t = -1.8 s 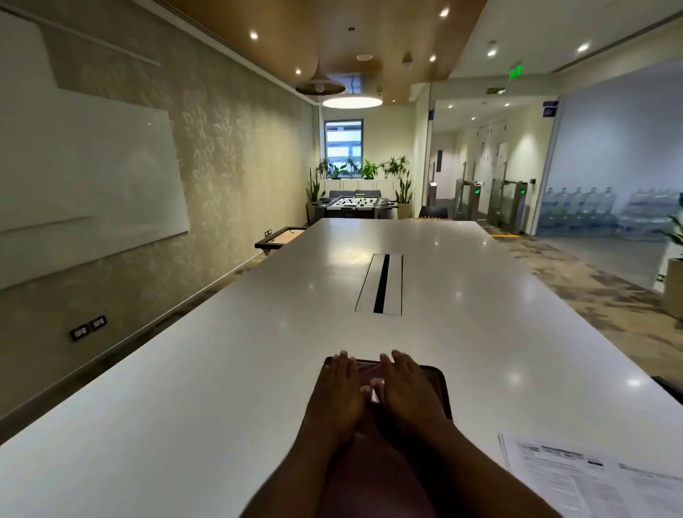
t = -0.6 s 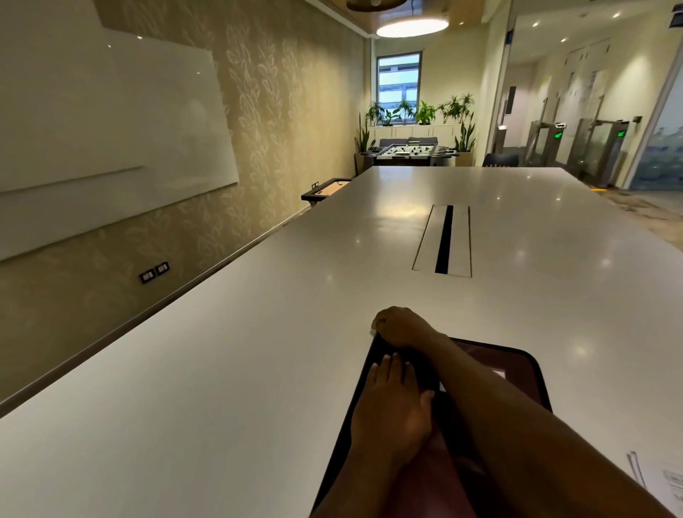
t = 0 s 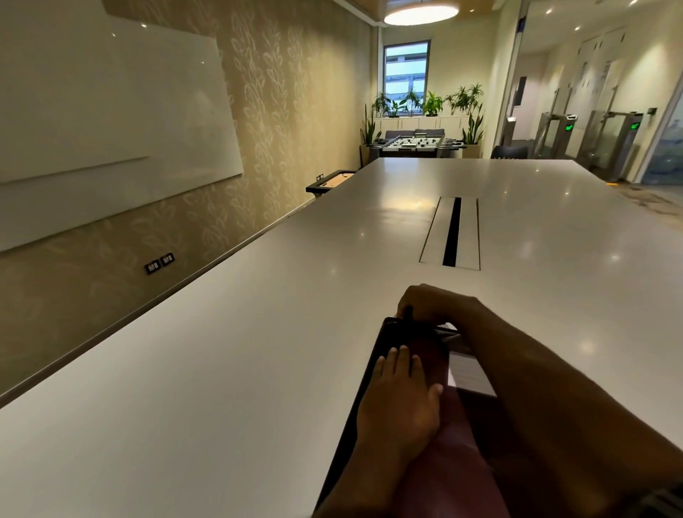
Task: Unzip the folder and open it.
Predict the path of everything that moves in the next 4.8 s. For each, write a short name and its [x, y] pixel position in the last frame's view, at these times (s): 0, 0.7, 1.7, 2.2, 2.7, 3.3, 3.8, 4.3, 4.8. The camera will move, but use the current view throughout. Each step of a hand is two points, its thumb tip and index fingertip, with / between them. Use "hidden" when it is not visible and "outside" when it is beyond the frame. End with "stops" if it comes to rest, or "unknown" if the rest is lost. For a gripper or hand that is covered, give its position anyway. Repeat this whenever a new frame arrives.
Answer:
maroon zip folder with clear sleeves: [448, 443] [461, 443] [448, 436] [448, 439] [447, 448] [446, 448] [449, 447] [450, 455] [470, 495]
left hand: [436, 381]/[413, 346] [436, 378]/[414, 344] [596, 492]/[532, 412] [582, 480]/[547, 424] [584, 482]/[552, 429] [583, 481]/[551, 428] [582, 483]/[554, 430] [577, 480]/[551, 434] outside
right hand: [416, 317]/[400, 321] [457, 322]/[452, 325] [538, 343]/[524, 346] [566, 359]/[553, 362] [561, 376]/[564, 381] [579, 376]/[561, 375] [560, 368]/[559, 374] [574, 415]/[560, 411] [596, 477]/[582, 472]

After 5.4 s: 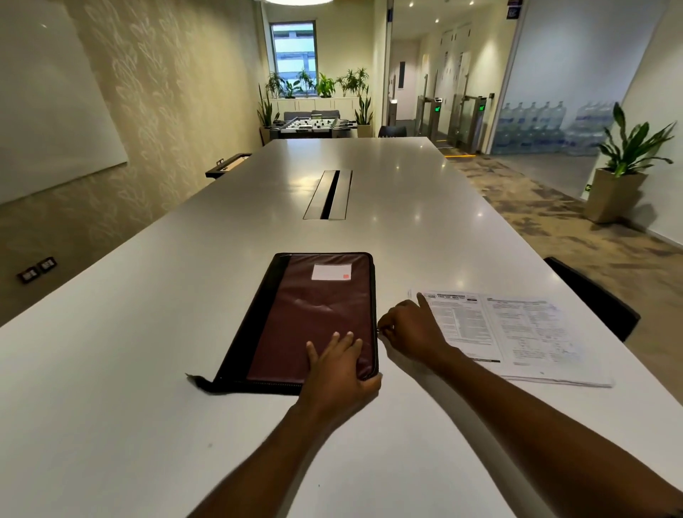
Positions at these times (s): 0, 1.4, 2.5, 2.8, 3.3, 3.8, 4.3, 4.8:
maroon zip folder with clear sleeves: [309, 316] [309, 320] [308, 318] [308, 315] [307, 320] [304, 319] [285, 314] [254, 307]
left hand: [380, 372]/[359, 334] [355, 389]/[334, 402] [320, 398]/[316, 410] [302, 404]/[301, 414] [225, 401]/[222, 416] [179, 403]/[182, 407] [222, 378]/[226, 375] [198, 353]/[204, 371]
right hand: [379, 328]/[376, 330] [382, 378]/[382, 399] [358, 369]/[368, 385] [361, 360]/[364, 373] [356, 359]/[365, 378] [363, 360]/[364, 377] [312, 284]/[328, 308] [314, 329]/[316, 331]

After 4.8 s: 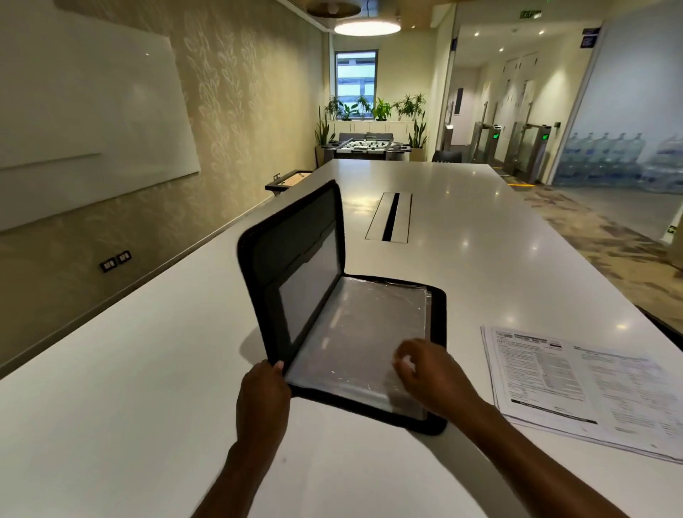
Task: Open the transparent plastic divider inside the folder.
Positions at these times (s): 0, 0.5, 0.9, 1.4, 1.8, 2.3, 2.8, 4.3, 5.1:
maroon zip folder with clear sleeves: [333, 326] [350, 314] [355, 316] [360, 316] [363, 316] [365, 325] [370, 330] [364, 330] [366, 334]
left hand: [276, 365]/[280, 383] [289, 333]/[283, 352] [297, 335]/[281, 348] [316, 345]/[302, 349] [313, 351]/[310, 365] [284, 352]/[278, 356] [279, 346]/[275, 347] [393, 369]/[388, 384] [401, 395]/[392, 367]
right hand: [393, 357]/[393, 359] [440, 404]/[419, 390] [433, 413]/[405, 393] [390, 419]/[378, 394] [432, 385]/[432, 384] [414, 412]/[411, 403] [408, 439]/[410, 437] [416, 253]/[421, 262] [416, 410]/[421, 382]

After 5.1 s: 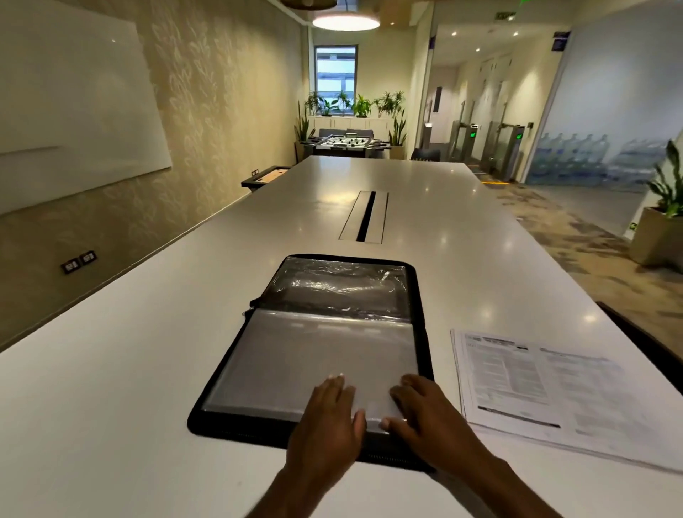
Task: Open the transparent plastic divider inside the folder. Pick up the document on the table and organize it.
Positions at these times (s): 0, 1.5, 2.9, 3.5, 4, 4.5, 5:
left hand: [365, 406]/[357, 376] [399, 382]/[379, 357] [413, 400]/[416, 387] [409, 429]/[401, 377] [402, 446]/[407, 404] [411, 429]/[412, 392] [448, 415]/[433, 393]
right hand: [380, 421]/[387, 391] [408, 376]/[410, 386] [414, 337]/[403, 361] [411, 327]/[378, 374] [425, 294]/[402, 338] [415, 337]/[391, 378] [498, 383]/[492, 401]

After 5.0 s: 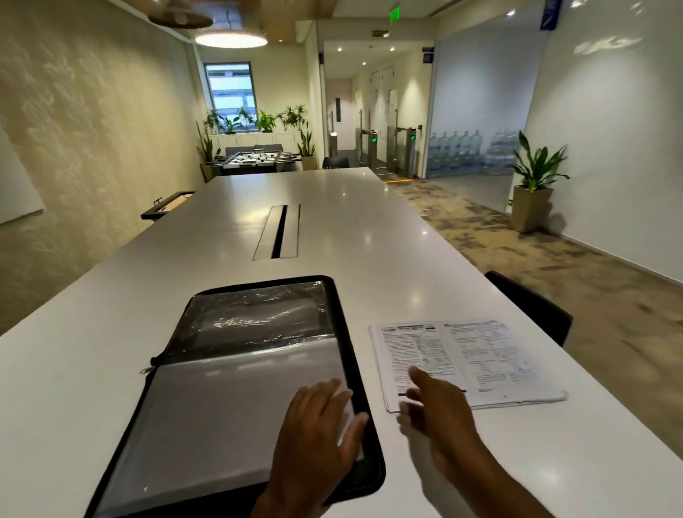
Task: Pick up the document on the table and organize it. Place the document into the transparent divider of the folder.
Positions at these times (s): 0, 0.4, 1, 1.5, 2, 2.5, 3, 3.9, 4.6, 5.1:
stack of printed papers: [459, 363] [459, 363] [456, 362] [497, 283] [483, 302] [479, 319] [475, 331] [491, 358] [467, 380] [417, 353]
left hand: [365, 415]/[352, 396] [428, 320]/[420, 292] [421, 315]/[417, 324] [435, 274]/[430, 263] [428, 312]/[433, 299] [427, 328]/[437, 318] [444, 342]/[431, 323] [360, 377]/[338, 354] [328, 392]/[329, 410] [336, 390]/[338, 405]
right hand: [406, 370]/[404, 388] [467, 395]/[461, 405] [490, 389]/[484, 403] [542, 312]/[535, 299] [515, 332]/[514, 327] [500, 349]/[503, 336] [491, 371]/[494, 355] [497, 384]/[500, 390] [466, 414]/[458, 395] [407, 384]/[407, 361]

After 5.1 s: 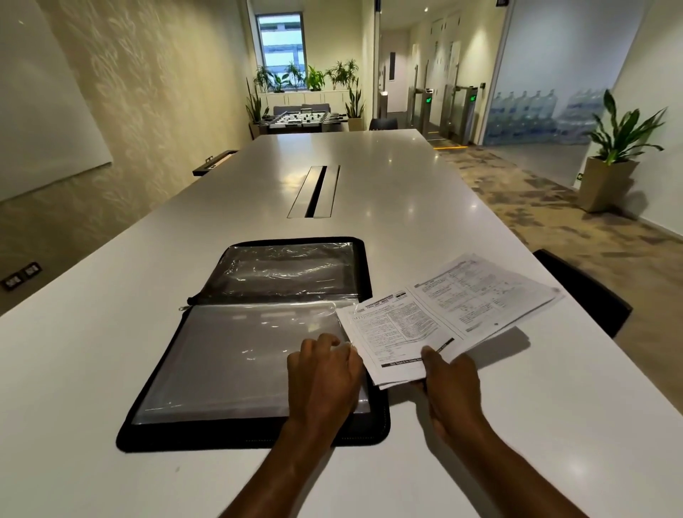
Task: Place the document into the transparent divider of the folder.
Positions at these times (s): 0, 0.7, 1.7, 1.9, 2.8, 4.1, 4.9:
stack of printed papers: [438, 320] [424, 327] [421, 315] [420, 324] [410, 337] [363, 342] [308, 339]
left hand: [349, 345]/[351, 359] [361, 354]/[361, 347] [360, 397]/[358, 385] [365, 396]/[364, 390] [348, 386]/[353, 360] [355, 385]/[359, 363] [358, 383]/[365, 363]
right hand: [423, 349]/[426, 327] [403, 346]/[410, 321] [399, 345]/[408, 319] [389, 347]/[403, 322] [451, 351]/[469, 332] [439, 335]/[435, 343] [384, 335]/[378, 334]

